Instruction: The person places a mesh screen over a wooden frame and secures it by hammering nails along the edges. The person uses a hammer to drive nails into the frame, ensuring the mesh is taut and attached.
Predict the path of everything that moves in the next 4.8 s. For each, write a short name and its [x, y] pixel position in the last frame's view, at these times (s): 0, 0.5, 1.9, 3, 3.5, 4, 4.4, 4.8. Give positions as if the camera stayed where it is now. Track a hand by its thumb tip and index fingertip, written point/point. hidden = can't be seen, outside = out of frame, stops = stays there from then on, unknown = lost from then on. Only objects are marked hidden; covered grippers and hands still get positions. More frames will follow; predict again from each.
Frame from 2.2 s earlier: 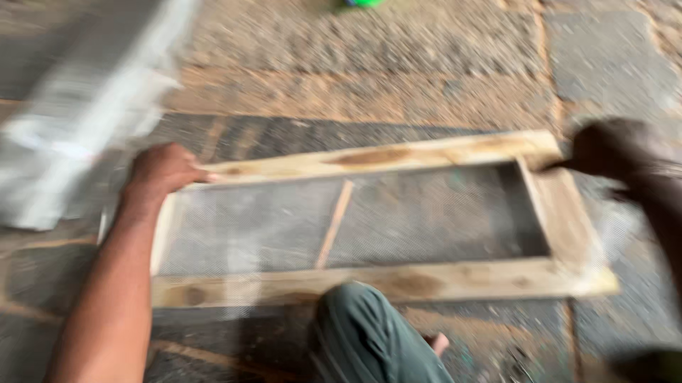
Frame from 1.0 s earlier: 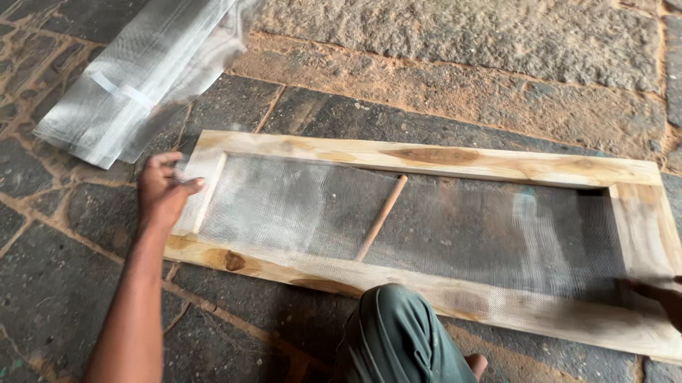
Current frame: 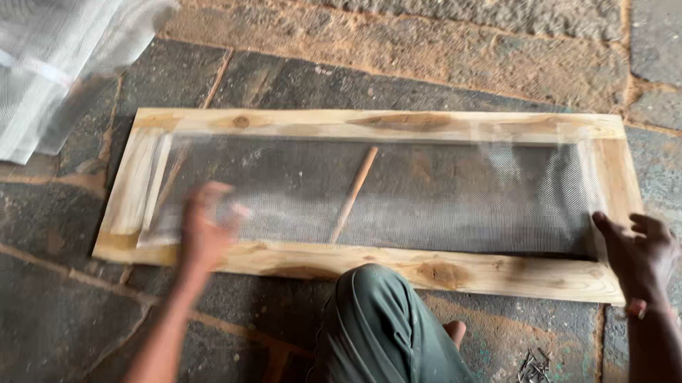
wire mesh sheet: [368, 191] [356, 190] [333, 179] [333, 179] [333, 179] [333, 179] [333, 179] [529, 163]
rectangular wooden frame: [368, 200] [368, 200] [354, 199] [346, 199] [336, 194] [506, 246] stops
short wooden stick: [354, 194] [354, 194] [344, 188] [385, 232] outside outside outside outside
left hand: [245, 215]/[221, 192] [298, 227]/[288, 211] [318, 235]/[308, 229] [311, 252]/[301, 242] [295, 233]/[290, 228] [402, 154]/[406, 155] [478, 195]/[468, 198] [457, 158]/[472, 157]
right hand: [593, 223]/[633, 223] [558, 230]/[603, 226] [338, 230]/[335, 229] [345, 217]/[357, 208] outside outside outside outside

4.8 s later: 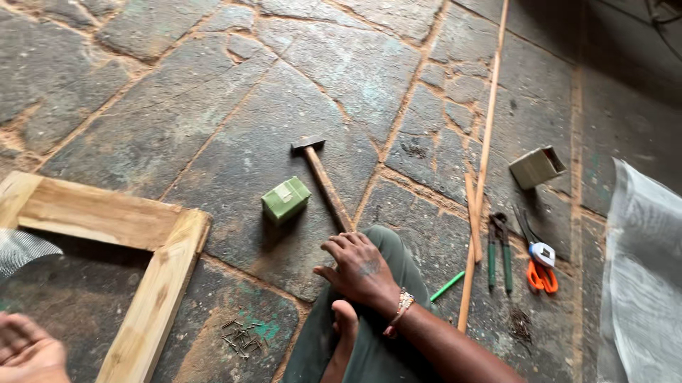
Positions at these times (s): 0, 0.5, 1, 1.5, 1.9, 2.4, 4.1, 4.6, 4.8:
wire mesh sheet: [23, 255] outside outside outside outside outside outside outside outside
rectangular wooden frame: [101, 271] [101, 271] [101, 271] [101, 271] outside outside outside outside outside
left hand: outside outside outside/[18, 370] [126, 344]/[128, 342] [119, 342]/[133, 337] [114, 339]/[131, 332] outside outside outside
right hand: [315, 272]/[324, 245] [192, 282]/[192, 239] [93, 263]/[68, 238] [171, 239]/[162, 223] [166, 239]/[153, 228] [163, 253]/[184, 201] unknown

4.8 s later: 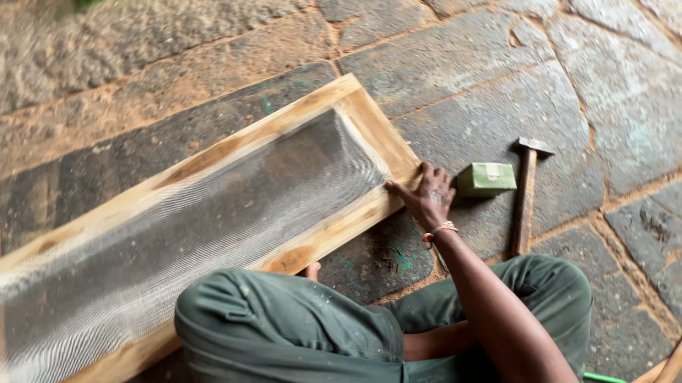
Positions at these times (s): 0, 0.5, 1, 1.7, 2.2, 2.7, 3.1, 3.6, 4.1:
wire mesh sheet: [192, 234] [203, 223] [234, 204] [241, 193] [235, 203] [184, 216] [187, 220] [204, 209] [222, 204]
rectangular wooden frame: [202, 234] [206, 221] [221, 212] stops
left hand: [58, 311]/[9, 316] [387, 203]/[383, 166] [389, 191]/[385, 165] [399, 214]/[382, 163] [390, 217]/[381, 165] [397, 211]/[375, 167] [398, 212]/[375, 170] [396, 210]/[373, 162] [398, 215]/[373, 164]
right hand: [385, 188]/[421, 167] [388, 186]/[422, 168] [385, 185]/[419, 168] [388, 180]/[421, 165] [389, 180]/[418, 166] [311, 130]/[323, 102] [312, 131]/[323, 102] [483, 176]/[497, 155] [519, 224]/[529, 225]

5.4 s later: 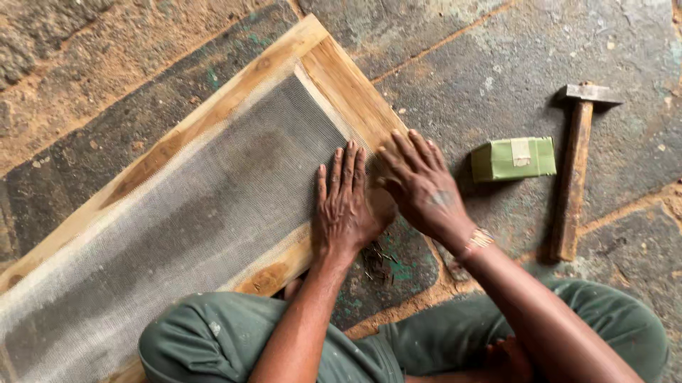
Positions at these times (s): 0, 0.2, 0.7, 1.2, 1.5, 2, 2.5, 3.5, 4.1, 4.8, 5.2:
wire mesh sheet: [186, 218] [182, 221] [190, 215] [192, 214] [192, 214] [192, 217] [197, 215] [199, 215] [200, 214] [198, 212] [201, 207]
left hand: [398, 210]/[355, 148] [381, 205]/[354, 147] [381, 221]/[354, 147] [375, 215]/[356, 145] [380, 213]/[358, 147] [377, 217]/[342, 169] [369, 213]/[347, 179] [372, 212]/[349, 179] [367, 215]/[348, 178] [367, 217]/[358, 177] [365, 215]/[359, 175]
right hand: [385, 183]/[383, 149] [377, 180]/[370, 145] [378, 178]/[367, 150] [383, 178]/[369, 152] [375, 178]/[371, 153] [375, 177]/[368, 153] [372, 180]/[369, 151] [373, 182]/[384, 168] [374, 179]/[381, 169] [369, 179]/[399, 139] [373, 181]/[410, 144]

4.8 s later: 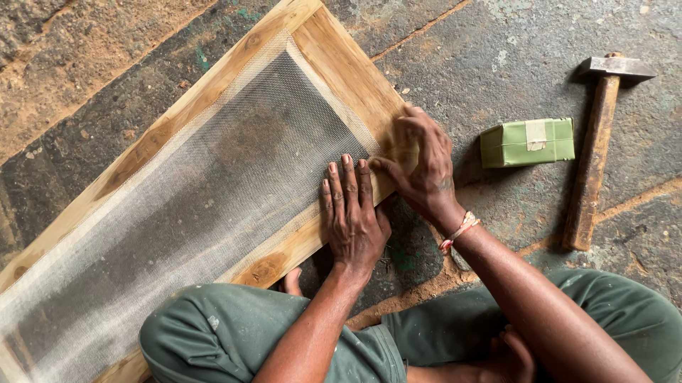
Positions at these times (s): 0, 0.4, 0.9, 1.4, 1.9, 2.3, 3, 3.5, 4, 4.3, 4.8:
wire mesh sheet: [192, 202] [195, 197] [196, 195] [198, 200] [218, 195] [217, 198] [200, 205] [198, 202] [194, 202] stops
wooden-handled hammer: [596, 151] [596, 151] [596, 151] [596, 151] [596, 151] [596, 151] [596, 151] [596, 151] [596, 151] [596, 151] [610, 147]
small green box: [526, 143] [526, 143] [526, 143] [526, 143] [526, 143] [526, 143] [526, 143] [526, 143] [510, 150] [551, 144] [510, 119]
left hand: [370, 204]/[360, 162] [368, 202]/[361, 159] [367, 204]/[362, 160] [368, 209]/[360, 158] [421, 347]/[418, 303] [392, 260]/[388, 253] [374, 206]/[371, 206] [367, 159]/[366, 156] [366, 161]/[367, 159] [368, 159]/[369, 157] [371, 156]/[369, 148]
right hand: [372, 164]/[404, 120] [376, 166]/[416, 125] [376, 164]/[395, 144] [374, 167]/[372, 150] [369, 167]/[372, 154] [369, 167]/[370, 151] [371, 167]/[370, 150] [378, 169]/[372, 149] [493, 138]/[498, 115] [599, 159]/[619, 153] [594, 168]/[610, 165]

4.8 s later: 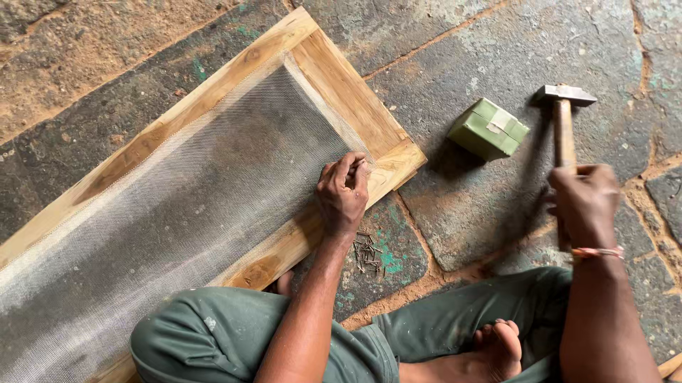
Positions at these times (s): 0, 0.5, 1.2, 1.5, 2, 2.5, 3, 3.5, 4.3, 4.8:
wire mesh sheet: [186, 204] [188, 211] [189, 211] [189, 213] [190, 213] [188, 217] [189, 215] [186, 214] [186, 219] [183, 220]
wooden-handled hammer: [565, 157] [524, 162] [417, 188] [415, 193] [425, 185] [416, 186] [412, 194] [406, 206] [434, 193] [429, 201]
left hand: [362, 163]/[361, 156] [365, 166]/[362, 152] [364, 167]/[359, 151] [361, 167]/[348, 143] [348, 169]/[337, 150] [346, 172]/[338, 150] [347, 167]/[339, 150] [351, 168]/[339, 149] [345, 165]/[338, 149] [356, 183]/[361, 175]
right hand: [552, 178]/[564, 176] [529, 195]/[553, 170] [449, 222]/[443, 192] [449, 223]/[442, 193] [447, 218]/[447, 192] [449, 219]/[442, 192] [451, 220]/[438, 195] [457, 223]/[439, 200] [451, 213]/[449, 189] [447, 215]/[439, 187]

